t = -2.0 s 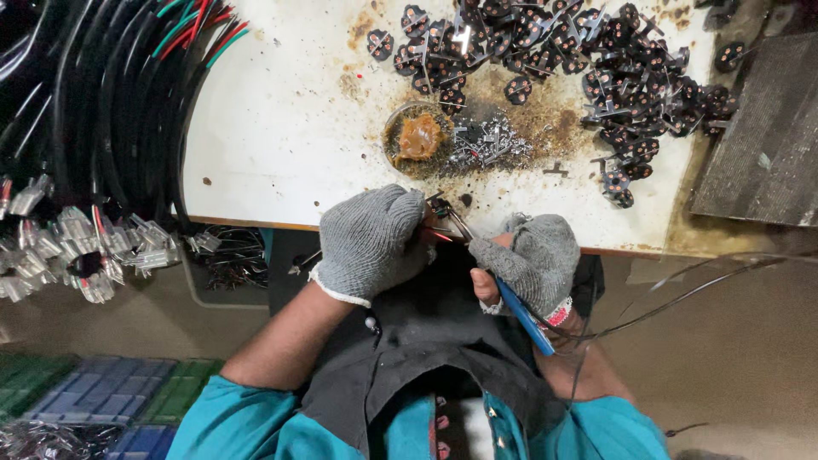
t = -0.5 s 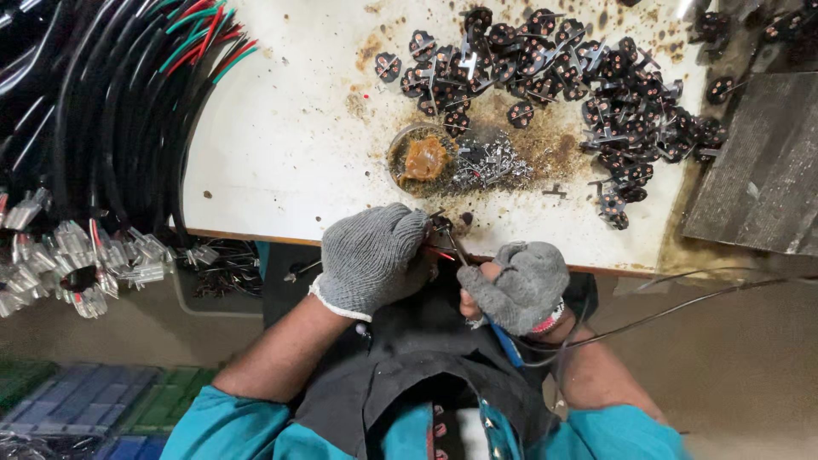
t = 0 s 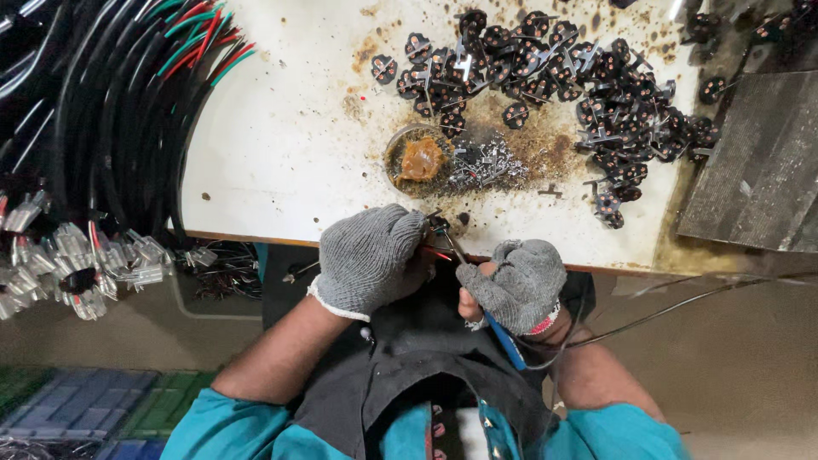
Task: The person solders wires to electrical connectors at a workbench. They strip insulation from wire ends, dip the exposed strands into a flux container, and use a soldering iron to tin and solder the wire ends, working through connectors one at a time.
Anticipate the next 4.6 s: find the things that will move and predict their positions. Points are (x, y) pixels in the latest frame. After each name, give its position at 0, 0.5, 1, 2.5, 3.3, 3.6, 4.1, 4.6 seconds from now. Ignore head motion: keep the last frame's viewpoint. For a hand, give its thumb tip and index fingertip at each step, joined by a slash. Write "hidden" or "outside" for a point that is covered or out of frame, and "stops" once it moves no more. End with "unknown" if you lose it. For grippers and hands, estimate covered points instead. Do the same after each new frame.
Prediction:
blue-handled soldering iron: (488, 309) (517, 276) (497, 245) (515, 274) (536, 256) (537, 253) (530, 254) (526, 264)
black cable with red and green wires: (427, 249) (427, 250) (425, 244) (426, 247) (347, 165) (348, 161) (354, 160) (343, 175)
round black connector: (437, 225) (436, 227) (435, 226) (432, 230) (352, 126) (351, 121) (356, 124) (345, 139)
left hand: (429, 253)/(416, 234) (431, 253)/(417, 244) (428, 258)/(422, 235) (429, 276)/(427, 263) (374, 170)/(360, 171) (369, 169)/(359, 166) (376, 167)/(364, 164) (374, 181)/(359, 184)
right hand: (464, 292)/(468, 289) (481, 263)/(492, 244) (456, 233)/(464, 218) (452, 271)/(493, 253) (478, 229)/(507, 226) (479, 224)/(488, 218) (476, 227)/(484, 220) (471, 237)/(484, 234)

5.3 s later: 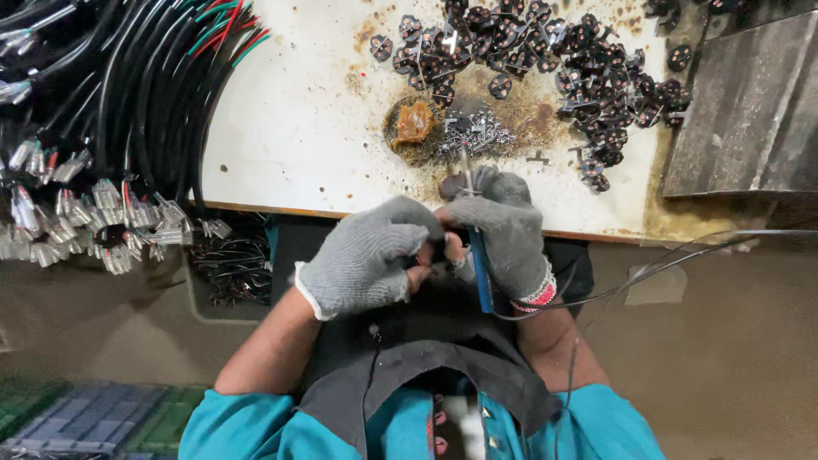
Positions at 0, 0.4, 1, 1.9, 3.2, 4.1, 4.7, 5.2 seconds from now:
blue-handled soldering iron: (476, 238) (473, 214) (468, 222) (476, 268) (486, 272) (472, 273) (521, 88) (483, 190)
black cable with red and green wires: (427, 249) (405, 205) (412, 206) (410, 200) (414, 201) stops
round black connector: (395, 159) (420, 193) (421, 195) (419, 189) stops
round black connector: (500, 87) (500, 87) (500, 87) (500, 87) (500, 87) (500, 87) (502, 76) (459, 171)
left hand: (417, 265)/(413, 251) (412, 216)/(405, 205) (412, 201)/(405, 198) (415, 213)/(412, 187) (417, 208)/(413, 186) (419, 206)/(414, 189) (412, 196)/(409, 188) (414, 192)/(410, 188)
right hand: (442, 229)/(444, 214) (427, 207)/(431, 177) (431, 214)/(431, 183) (456, 261)/(449, 240) (468, 266)/(461, 244) (448, 254)/(443, 241) (497, 67)/(515, 41) (464, 180)/(461, 164)

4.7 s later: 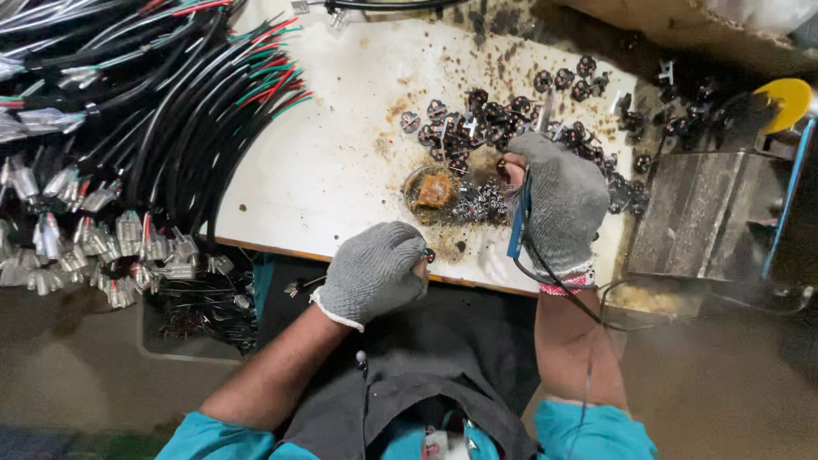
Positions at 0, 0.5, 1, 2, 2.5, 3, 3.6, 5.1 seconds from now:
blue-handled soldering iron: (527, 185) (484, 262) (482, 282) (487, 290) (489, 290) (481, 274) (485, 283) (478, 354)
black cable with red and green wires: (419, 259) (421, 260) (420, 261) (395, 277) (428, 46) hidden hidden hidden
round black connector: (428, 254) (429, 254) (428, 256) (442, 266) hidden hidden hidden hidden
round black connector: (504, 166) (457, 239) (466, 244) (438, 251) stops
black cable with red and green wires: hidden hidden hidden hidden hidden hidden (310, 236) (410, 321)
left hand: (420, 261)/(418, 253) (421, 256)/(418, 252) (419, 261)/(415, 256) (391, 296)/(387, 263) (528, 190)/(566, 110) (309, 209)/(299, 209) (304, 249)/(301, 238) (425, 333)/(417, 300)
right hand: (508, 165)/(526, 150) (466, 250)/(466, 237) (456, 271)/(449, 264) (445, 279)/(451, 251) (470, 259)/(468, 249) (458, 257)/(461, 247) (437, 274)/(461, 247) (446, 328)/(445, 329)

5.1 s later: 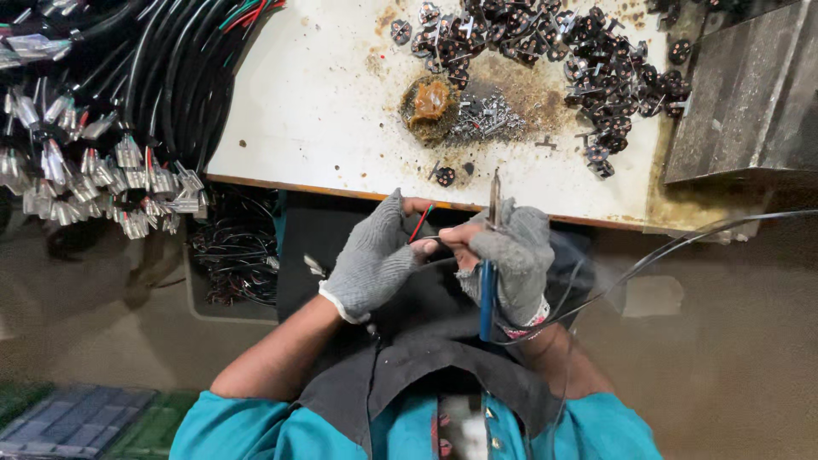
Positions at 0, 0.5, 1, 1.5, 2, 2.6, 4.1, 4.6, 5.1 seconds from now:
blue-handled soldering iron: (489, 259) (515, 242) (515, 234) (512, 236) (514, 226) (520, 161) (498, 227) (494, 242) (483, 253)
black cable with red and green wires: (417, 233) (435, 242) (433, 245) (420, 223) (421, 216) (379, 105) (420, 175) (424, 170) (426, 168)
left hand: (434, 246)/(425, 214) (432, 250)/(426, 247) (434, 253)/(431, 241) (431, 231)/(421, 222) (439, 233)/(422, 217) (405, 112)/(391, 112) (430, 181)/(418, 175) (427, 178)/(417, 168) (424, 181)/(422, 161)
right hand: (454, 237)/(451, 234) (452, 245)/(494, 211) (455, 238)/(492, 197) (447, 241)/(493, 197) (454, 222)/(495, 201) (475, 141)/(495, 132) (461, 224)/(471, 193) (469, 233)/(467, 209) (458, 228)/(476, 246)

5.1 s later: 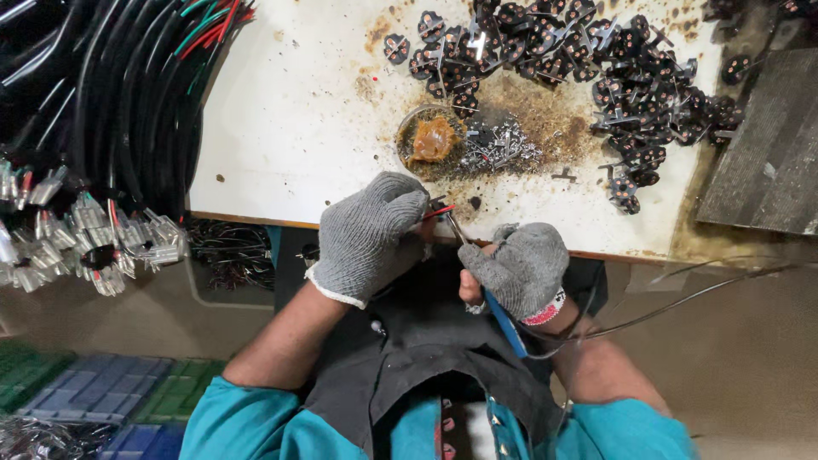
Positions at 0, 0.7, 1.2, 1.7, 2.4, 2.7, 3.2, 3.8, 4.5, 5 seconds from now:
blue-handled soldering iron: (488, 289) (499, 293) (489, 292) (511, 292) (496, 284) (511, 282) (514, 236) (513, 227) (526, 246) (523, 267)
round black connector: (436, 208) (436, 212) (438, 211) (439, 214) (439, 210) (442, 213) (438, 214) (436, 211) (447, 222) (438, 221)
black cable with red and green wires: (427, 216) (426, 217) (427, 218) (426, 218) (427, 217) (428, 218) (428, 219) (432, 220) (435, 239) (423, 253)
left hand: (425, 228)/(423, 211) (435, 224)/(423, 214) (427, 237)/(422, 214) (432, 225)/(423, 213) (433, 221)/(426, 213) (433, 218)/(425, 214) (429, 233)/(423, 213) (434, 236)/(426, 213) (433, 250)/(430, 240) (440, 275)/(431, 264)
right hand: (462, 262)/(480, 279) (470, 273)/(468, 258) (461, 269)/(472, 283) (469, 273)/(483, 251) (463, 259)/(465, 247) (499, 241)/(508, 230) (465, 232)/(496, 210) (449, 222)/(477, 202) (456, 245)/(479, 232) (457, 267)/(488, 245)

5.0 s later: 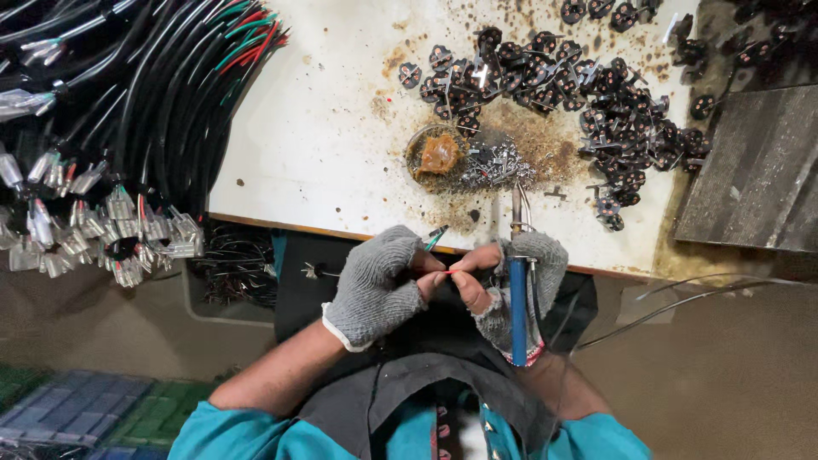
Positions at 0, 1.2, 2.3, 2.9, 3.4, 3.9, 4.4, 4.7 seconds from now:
blue-handled soldering iron: (518, 273) (556, 250) (526, 263) (480, 263) (490, 249) (484, 257) (497, 298) (485, 307)
round black connector: (440, 231) (383, 115) (422, 218) (445, 240) (443, 223) stops
black cable with red and green wires: (426, 259) (371, 148) (392, 246) (434, 246) (435, 232) stops
left hand: (441, 281)/(432, 271) (394, 156)/(381, 154) (408, 269)/(396, 259) (425, 271)/(421, 254) (428, 248)/(428, 227) (432, 237)/(429, 232) (433, 238)/(425, 232) (431, 244)/(429, 227)
right hand: (457, 272)/(486, 253) (516, 245)/(557, 230) (475, 249)/(503, 237) (457, 254)/(455, 235) (453, 237)/(468, 236) (449, 242)/(457, 231) (467, 284)/(468, 267) (462, 285)/(476, 299)

